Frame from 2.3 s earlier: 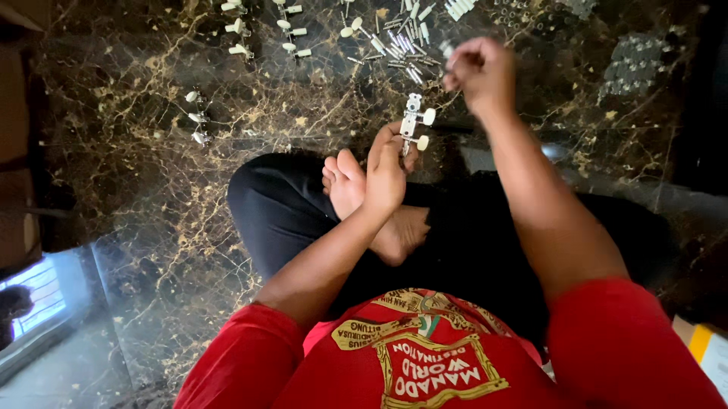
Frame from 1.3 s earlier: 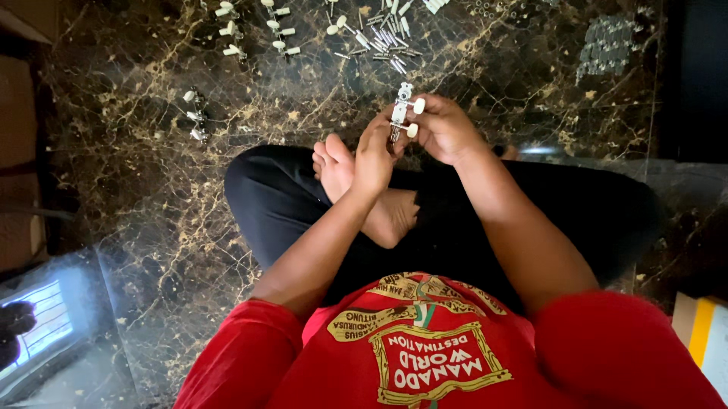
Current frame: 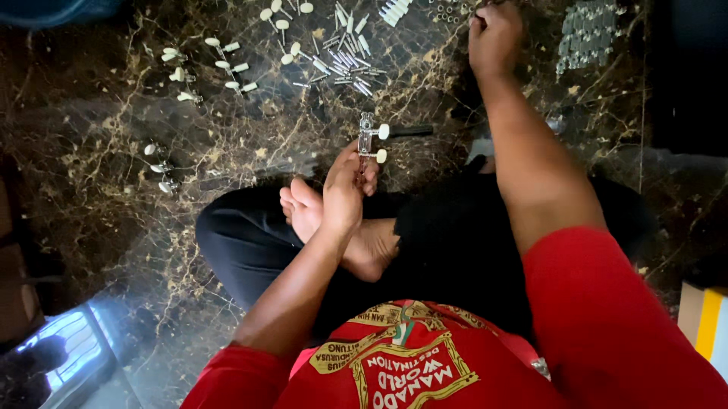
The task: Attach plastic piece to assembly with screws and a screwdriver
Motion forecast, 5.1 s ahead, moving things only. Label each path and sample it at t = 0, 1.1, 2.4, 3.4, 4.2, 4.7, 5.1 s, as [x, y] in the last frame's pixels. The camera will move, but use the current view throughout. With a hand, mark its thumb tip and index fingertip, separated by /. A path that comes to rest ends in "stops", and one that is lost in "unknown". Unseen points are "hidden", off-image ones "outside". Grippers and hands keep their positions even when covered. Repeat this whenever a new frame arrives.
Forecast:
left hand: [359, 159]/[373, 146] [361, 170]/[373, 168] [357, 168]/[371, 143] [353, 166]/[366, 141] [352, 164]/[363, 139] [354, 165]/[363, 139] [355, 172]/[368, 151]
right hand: [473, 16]/[479, 15] [430, 85]/[440, 100] [434, 86]/[429, 91] [457, 79]/[452, 91] [433, 95]/[436, 104] [409, 111]/[407, 120] [365, 170]/[363, 171]

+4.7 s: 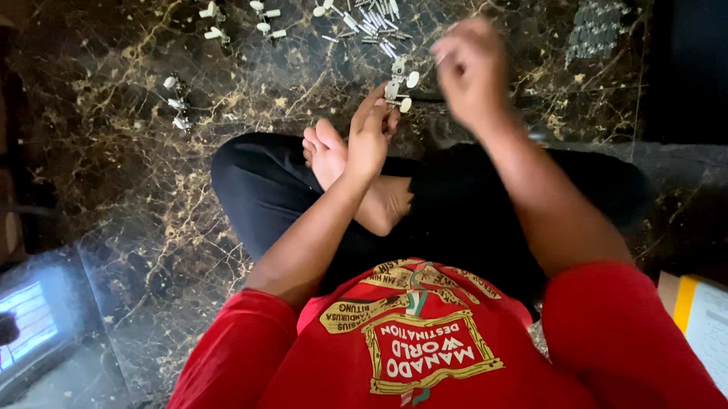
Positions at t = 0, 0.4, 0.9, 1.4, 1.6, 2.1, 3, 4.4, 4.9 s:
metal guitar tuner assembly with white knobs: [394, 86] [401, 84] [400, 96] [399, 91] [400, 92] [411, 101] [407, 96] stops
left hand: [380, 101]/[389, 81] [383, 106]/[396, 89] [382, 111]/[394, 87] [382, 111]/[388, 87] [384, 110]/[386, 85] [392, 113]/[400, 89] [398, 112]/[396, 120] stops
right hand: [442, 49]/[440, 56] [396, 98]/[394, 99] [405, 104]/[408, 81] [398, 104]/[397, 99] [399, 105]/[414, 95] [402, 108]/[400, 98] [402, 108]/[406, 104] [417, 97]/[415, 85] [414, 104]/[416, 102]

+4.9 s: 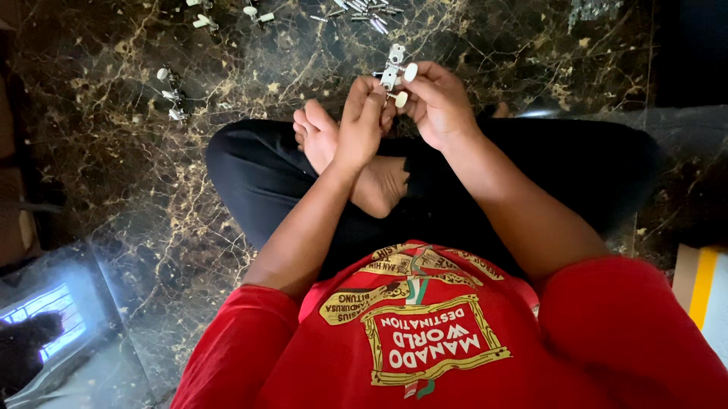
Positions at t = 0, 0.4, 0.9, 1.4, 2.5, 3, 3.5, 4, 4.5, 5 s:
left hand: [381, 88]/[383, 98] [379, 96]/[380, 98] [376, 101]/[380, 99] [377, 102]/[383, 102] [378, 101]/[385, 101] [378, 100]/[384, 100] [378, 98]/[383, 99] [376, 96]/[382, 98] [382, 98]/[384, 100] [385, 92]/[389, 73]
right hand: [403, 79]/[404, 77] [402, 82]/[403, 82] [402, 85]/[406, 80] [403, 83]/[398, 81] [398, 81]/[391, 87] [398, 81]/[393, 85] [397, 81]/[391, 84] [408, 88]/[391, 89] [396, 88]/[395, 88] [398, 83]/[391, 79]

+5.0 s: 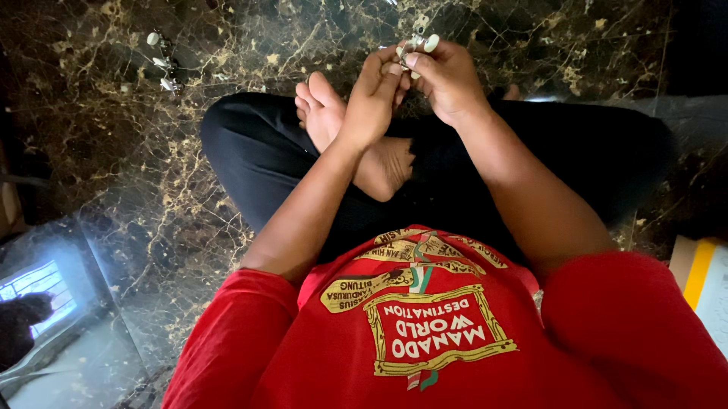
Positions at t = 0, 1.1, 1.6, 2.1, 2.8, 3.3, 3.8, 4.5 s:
metal guitar tuner assembly with white knobs: [414, 45] [413, 45] [409, 47] [395, 40] [392, 31] [395, 31] [398, 41] [400, 46]
small metal screw: hidden hidden hidden hidden hidden outside [400, 54] [399, 59]
left hand: [396, 67]/[400, 46] [397, 71]/[398, 53] [395, 71]/[406, 54] [388, 63]/[389, 71] [386, 53]/[395, 53] [385, 60]/[391, 42] [386, 68]/[387, 45] [385, 69]/[386, 44]
right hand: [409, 58]/[402, 53] [406, 60]/[411, 56] [417, 60]/[425, 49] unknown

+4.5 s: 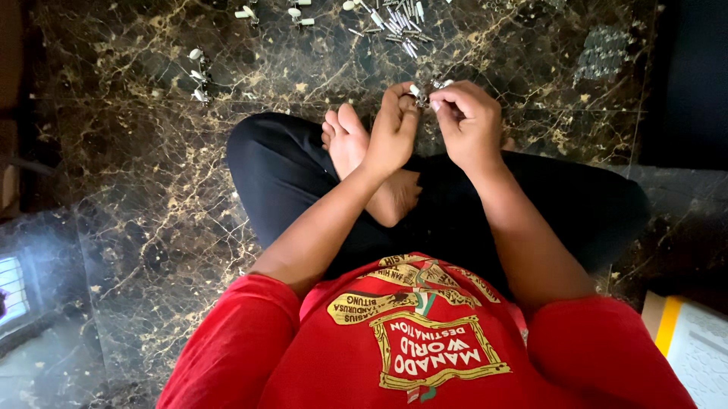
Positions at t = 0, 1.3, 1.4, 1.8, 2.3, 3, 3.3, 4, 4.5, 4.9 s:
dark-handled screwdriver: [444, 99] [444, 99] [444, 99] [444, 99] [438, 106] [467, 125] [463, 124] [459, 126] [459, 124] [456, 130]
right hand: [437, 98]/[430, 99] [431, 104]/[432, 104] [433, 104]/[431, 103] [504, 68]/[498, 64] [448, 115]/[448, 103] [481, 141]/[482, 123] [475, 139]/[476, 122] [471, 139]/[473, 122] [481, 141]/[486, 127] [468, 147]/[484, 147]

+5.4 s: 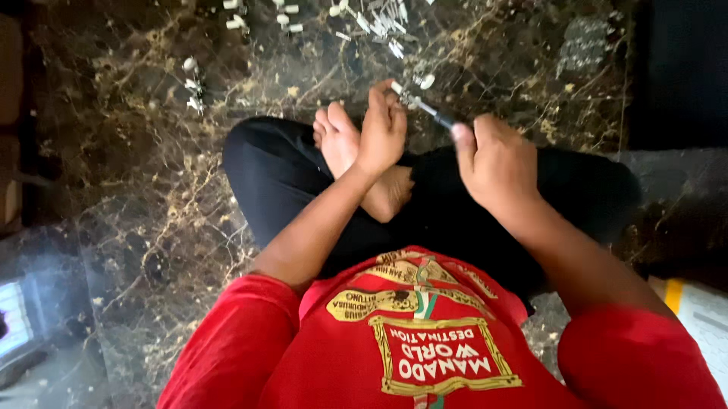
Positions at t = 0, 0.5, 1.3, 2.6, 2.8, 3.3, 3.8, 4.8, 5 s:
metal guitar tuner assembly with white knobs: [412, 89] [417, 85] [417, 87] [418, 90] [420, 94] [421, 95] [408, 72] [417, 90] [417, 91]
dark-handled screwdriver: [440, 117] [450, 120] [450, 129] [444, 134] [451, 134] [448, 136] [457, 113] [442, 132] [442, 131]
left hand: [396, 104]/[393, 83] [406, 102]/[399, 83] [406, 104]/[397, 81] [410, 105]/[400, 79] [410, 107]/[402, 83] [413, 110]/[404, 82] [399, 90]/[407, 80] [405, 102]/[406, 84] [407, 105]/[407, 90]
right hand: [456, 131]/[478, 132] [460, 139]/[478, 126] [455, 151]/[473, 136] [457, 135]/[445, 154] [450, 151]/[467, 140] [450, 138]/[454, 149] [458, 124]/[466, 115] [447, 138]/[455, 164] [446, 137]/[452, 162]

